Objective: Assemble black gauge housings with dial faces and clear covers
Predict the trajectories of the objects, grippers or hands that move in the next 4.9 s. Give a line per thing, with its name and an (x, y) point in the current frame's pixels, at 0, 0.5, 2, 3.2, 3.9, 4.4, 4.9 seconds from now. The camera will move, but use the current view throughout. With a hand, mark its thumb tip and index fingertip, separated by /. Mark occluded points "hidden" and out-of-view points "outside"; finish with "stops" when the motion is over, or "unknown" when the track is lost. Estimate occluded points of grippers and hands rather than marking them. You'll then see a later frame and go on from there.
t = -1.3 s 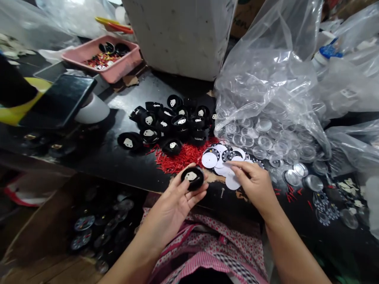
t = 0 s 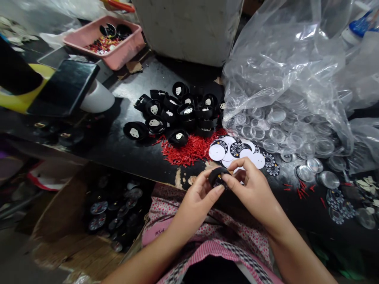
black gauge housing: (219, 177) (170, 168) (191, 166) (205, 170) (210, 167) (217, 169) (215, 168)
black printed dial face: (221, 181) (172, 168) (193, 166) (207, 175) (212, 168) (218, 170) (215, 168)
red gauge needle: hidden hidden (211, 162) (208, 176) (214, 173) (217, 171) hidden
clear round cover: hidden hidden hidden hidden hidden (258, 131) (216, 166)
left hand: (222, 183)/(222, 169) (172, 169)/(169, 160) (190, 166)/(197, 160) (207, 177)/(207, 164) (208, 171)/(211, 160) (210, 170)/(214, 159) (211, 164)/(220, 159)
right hand: (226, 176)/(230, 173) (220, 156)/(215, 151) (213, 166)/(215, 171) (214, 176)/(217, 186) (217, 171)/(214, 176) (261, 139)/(254, 128) (225, 171)/(216, 154)

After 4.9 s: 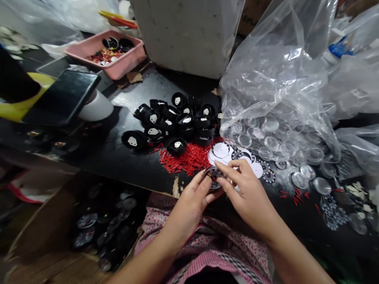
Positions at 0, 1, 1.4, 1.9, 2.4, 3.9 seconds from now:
black gauge housing: (214, 177) (121, 220) hidden hidden hidden hidden
clear round cover: (215, 175) (121, 220) hidden hidden hidden hidden
black gauge housing: (176, 146) (176, 146) (176, 146) (202, 177) (238, 189) hidden
left hand: (210, 172)/(219, 167) (144, 214)/(139, 195) (179, 152)/(171, 132) (200, 188)/(197, 165) (238, 202)/(240, 178) unknown
right hand: (223, 180)/(215, 162) (197, 182)/(197, 192) (192, 193)/(194, 202) (210, 174)/(208, 177) (258, 176)/(237, 178) (279, 194)/(259, 196)

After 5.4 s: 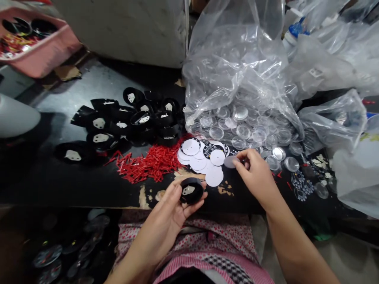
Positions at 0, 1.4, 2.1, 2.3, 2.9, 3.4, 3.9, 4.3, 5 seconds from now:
black gauge housing: (191, 191) (175, 197) (155, 182) (156, 185) (175, 177) (175, 185) (179, 181) (182, 181) (187, 181)
black printed dial face: (231, 162) (178, 199) (157, 183) (158, 186) (178, 178) (178, 188) (180, 181) (183, 182) (188, 182)
red gauge needle: hidden hidden (175, 175) (176, 178) (179, 181) (178, 190) hidden hidden hidden
clear round cover: hidden hidden hidden hidden hidden hidden hidden (250, 135) (187, 180)
left hand: (181, 181)/(193, 179) (177, 197)/(178, 183) (156, 183)/(163, 175) (157, 185)/(162, 176) (177, 183)/(178, 170) (178, 189)/(176, 175) (175, 183)/(183, 171) (191, 193)/(195, 171) (184, 179)/(190, 167)
right hand: (233, 162)/(233, 159) (185, 190)/(181, 186) (179, 178)/(178, 179) (179, 180)/(182, 182) (183, 182)/(184, 190) (183, 189)/(190, 201) (185, 180)/(185, 185) (239, 137)/(238, 136) (194, 180)/(182, 169)

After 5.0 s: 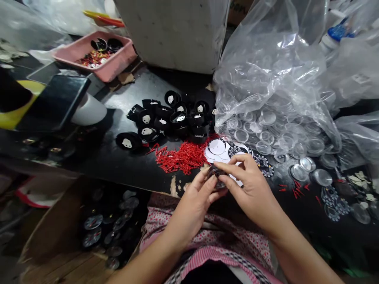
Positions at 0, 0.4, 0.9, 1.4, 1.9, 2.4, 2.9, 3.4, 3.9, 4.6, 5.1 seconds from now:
black gauge housing: (217, 177) (223, 186) hidden hidden hidden hidden hidden hidden hidden hidden hidden
black printed dial face: (217, 177) (223, 190) hidden hidden hidden hidden hidden hidden hidden hidden hidden
clear round cover: (218, 175) (223, 190) hidden hidden hidden hidden hidden hidden hidden hidden hidden
black gauge housing: (129, 142) (129, 142) (129, 142) (157, 157) (190, 175) (205, 170) (210, 174) (216, 180) (202, 183) (185, 182) (179, 171)
black printed dial face: hidden hidden hidden (241, 159) (247, 161) (222, 177) (232, 178) (219, 183) (204, 183) (190, 176) (180, 171)
left hand: (215, 174)/(219, 165) (228, 187)/(228, 172) (117, 186)/(111, 169) unknown
right hand: (224, 176)/(214, 164) (226, 163)/(227, 179) (203, 187)/(202, 195) (242, 165)/(243, 154) (251, 159)/(245, 157) (222, 187)/(221, 171) (231, 171)/(232, 173) (222, 175)/(229, 178) (214, 186)/(210, 179) (215, 182)/(215, 186) (205, 161)/(206, 163)

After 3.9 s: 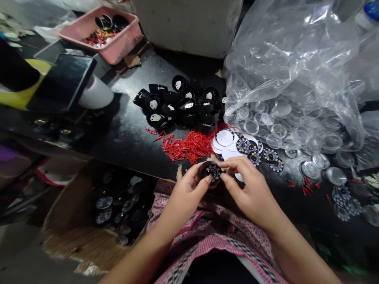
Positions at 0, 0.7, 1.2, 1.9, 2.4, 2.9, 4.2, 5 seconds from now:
black gauge housing: (210, 173) (192, 171) (187, 159) (209, 159) (207, 162) hidden (226, 165) (225, 168)
black printed dial face: (213, 174) (199, 165) (188, 159) (211, 159) (209, 162) hidden (228, 166) (226, 168)
red gauge needle: hidden hidden (211, 155) (213, 164) (229, 163) (249, 161) (230, 171) (226, 170)
left hand: (214, 177)/(215, 165) (199, 177)/(199, 158) (188, 159)/(192, 150) (212, 164)/(212, 151) (208, 166)/(210, 155) unknown
right hand: (223, 177)/(219, 170) (224, 173)/(223, 177) (213, 152)/(214, 154) (217, 165)/(216, 170) (232, 163)/(233, 168) (250, 161)/(251, 168) (235, 172)/(233, 178) (235, 174)/(233, 178)

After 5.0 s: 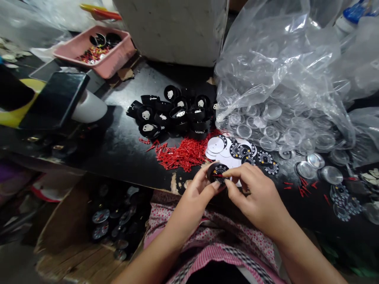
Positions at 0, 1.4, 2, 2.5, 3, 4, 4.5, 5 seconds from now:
black gauge housing: (218, 174) (220, 169) (225, 181) (177, 206) hidden hidden hidden hidden
clear round cover: hidden (285, 133) (226, 182) (177, 206) hidden hidden hidden hidden
black gauge housing: (149, 130) (149, 130) (149, 130) (149, 130) (146, 130) hidden hidden (202, 182)
left hand: (221, 179)/(221, 164) (212, 165)/(220, 160) (230, 183)/(231, 166) (172, 207)/(176, 193) (146, 133)/(141, 127) unknown
right hand: (228, 180)/(226, 184) (282, 130)/(278, 127) (228, 162)/(229, 171) (225, 171)/(225, 176) (211, 187)/(215, 196) (252, 170)/(249, 159) outside outside/(367, 160)

